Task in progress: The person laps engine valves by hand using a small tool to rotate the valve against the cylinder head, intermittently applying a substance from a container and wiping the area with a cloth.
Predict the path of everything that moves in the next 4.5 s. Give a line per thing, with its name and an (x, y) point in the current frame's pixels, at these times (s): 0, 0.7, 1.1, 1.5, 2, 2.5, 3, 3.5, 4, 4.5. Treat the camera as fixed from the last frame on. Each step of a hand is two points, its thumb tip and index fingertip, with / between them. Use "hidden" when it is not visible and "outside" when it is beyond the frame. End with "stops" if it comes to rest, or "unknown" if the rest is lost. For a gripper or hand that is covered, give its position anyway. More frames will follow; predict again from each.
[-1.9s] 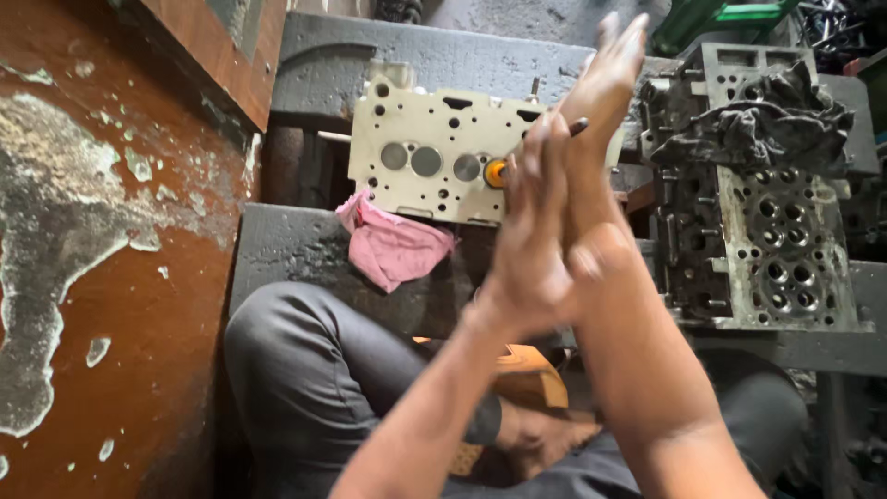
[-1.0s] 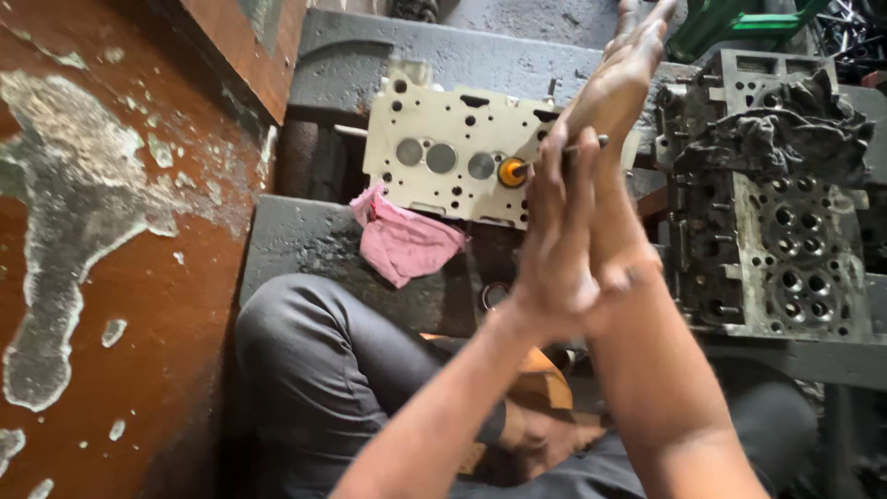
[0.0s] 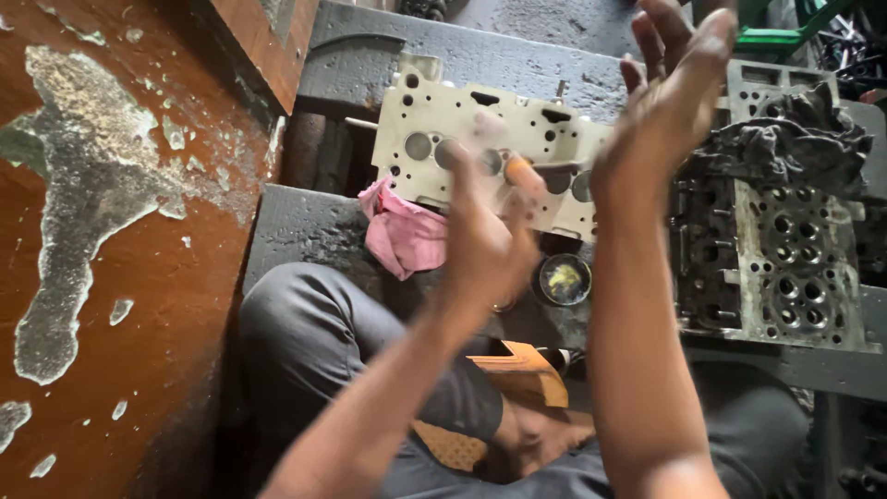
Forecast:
lapping stick with orange suction cup: (546, 166) (548, 170) (547, 168) (553, 165) (566, 172) (547, 168) (546, 176) (570, 164) (566, 149) (654, 145)
metal engine valve: hidden hidden hidden hidden hidden hidden hidden (515, 169) (512, 170) (492, 194)
left hand: (533, 189)/(493, 151) (398, 97)/(369, 129) (396, 99)/(369, 131) (397, 96)/(368, 137) (397, 96)/(371, 139) (398, 93)/(372, 137) (398, 94)/(370, 131) (395, 90)/(369, 130) (393, 95)/(365, 130) (381, 200)/(371, 197)
right hand: (720, 39)/outside (573, 165)/(560, 165) (562, 153)/(559, 143) (533, 164)/(570, 160) (588, 152)/(582, 156) (553, 163)/(583, 159) (542, 181)/(559, 163) (577, 161)/(588, 145) (557, 141)/(570, 132) (673, 123)/(673, 125)

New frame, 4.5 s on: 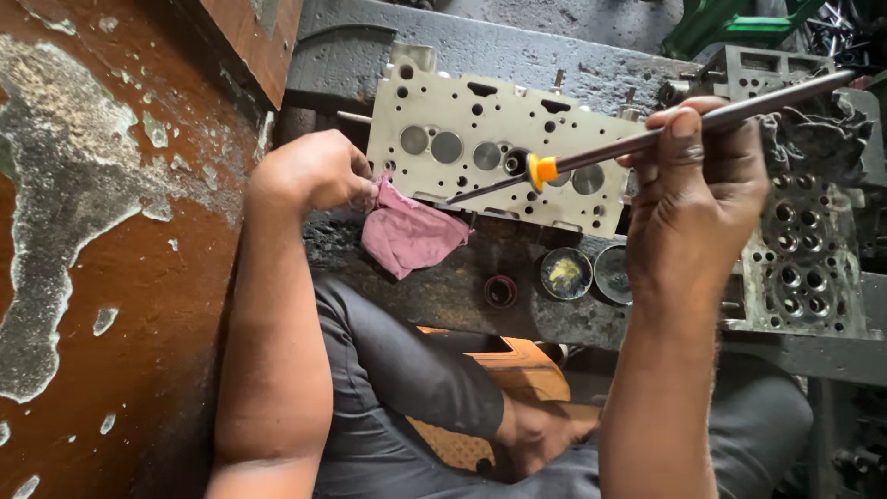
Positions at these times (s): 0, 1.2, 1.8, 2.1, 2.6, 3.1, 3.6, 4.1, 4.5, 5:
lapping stick with orange suction cup: (665, 134) (612, 169) (711, 146) (701, 193) (637, 171) (581, 149) (556, 148) (560, 151) (569, 153) (554, 155)
metal engine valve: (496, 187) (498, 203) (551, 192) (552, 164) (540, 164) (525, 162) hidden hidden hidden hidden
pink cloth: (412, 233) (430, 244) (443, 242) (428, 231) (426, 233) (418, 222) stops
left hand: (380, 194)/(369, 191) (489, 221)/(472, 209) (500, 218)/(477, 211) (463, 171)/(448, 161) (451, 168)/(439, 141) (413, 91)/(391, 95) (392, 70)/(360, 70) (404, 92)/(375, 103) (405, 91)/(378, 109) (408, 97)/(382, 112)
right hand: (686, 111)/(686, 113) (625, 154)/(623, 152) (651, 149)/(640, 152) (613, 166)/(624, 167) (575, 163)/(588, 157) (539, 156)/(555, 149) (560, 168)/(578, 130) (584, 152)/(575, 142) (570, 135)/(572, 120) (546, 130)/(567, 142)

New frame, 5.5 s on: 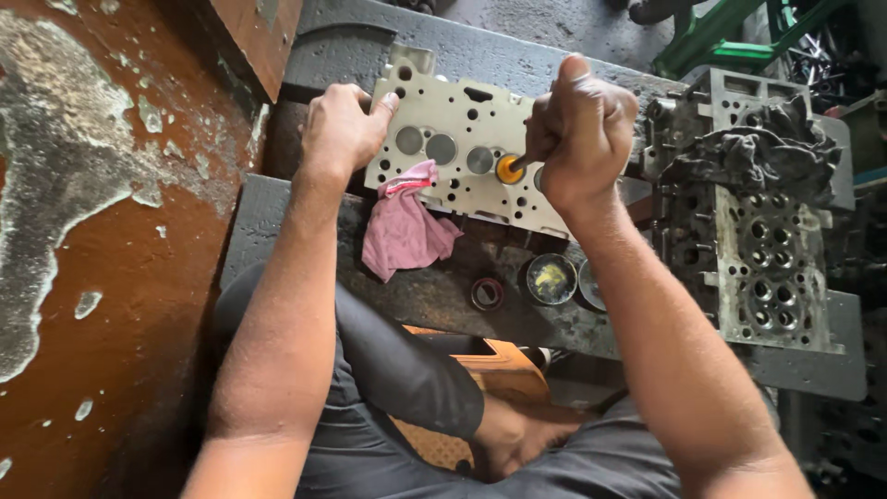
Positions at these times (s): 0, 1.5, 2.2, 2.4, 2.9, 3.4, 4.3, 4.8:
left hand: (397, 96)/(371, 103) (592, 173)/(569, 68) (555, 33)/outside (620, 258)/(580, 143) (594, 200)/(560, 89) (527, 51)/outside (483, 187)/(490, 187) (357, 172)/(371, 143)
right hand: (580, 63)/(578, 140) (653, 38)/outside (548, 175)/(547, 131) (657, 58)/(686, 1) (623, 84)/(633, 42) (555, 143)/(563, 99) (717, 48)/(643, 15) (571, 82)/(581, 139)

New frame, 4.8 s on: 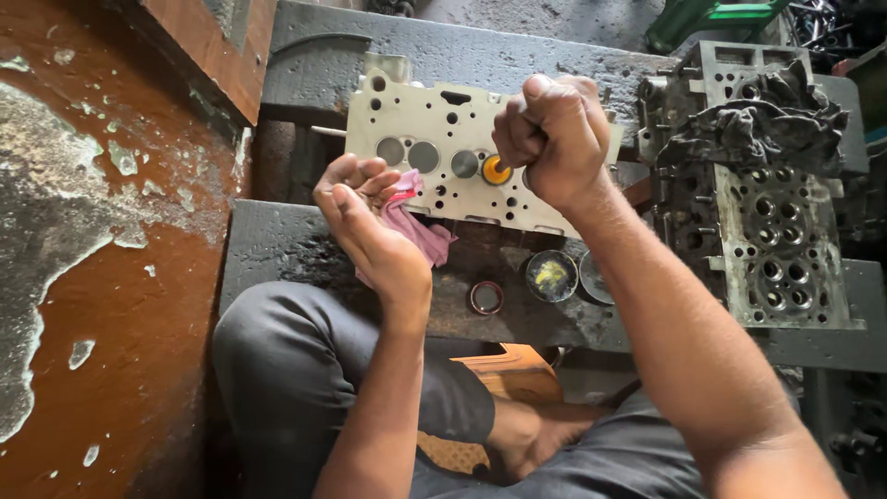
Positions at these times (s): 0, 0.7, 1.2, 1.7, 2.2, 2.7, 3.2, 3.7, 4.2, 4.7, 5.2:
left hand: (339, 191)/(353, 160) (562, 150)/(540, 64) (560, 184)/(596, 150) (560, 164)/(521, 146) (565, 168)/(522, 146) (562, 158)/(537, 138) (541, 152)/(530, 135) (547, 159)/(512, 139) (535, 154)/(557, 128) (550, 164)/(513, 142) (523, 164)/(528, 148)
right hand: (540, 83)/(559, 138) (586, 86)/(603, 42) (627, 224)/(612, 202) (553, 326)/(553, 268) (552, 323)/(547, 265) (552, 317)/(540, 266) (532, 237)/(516, 175) (523, 229)/(516, 170) (522, 238)/(513, 164) (527, 241)/(515, 172) (557, 234)/(532, 146)

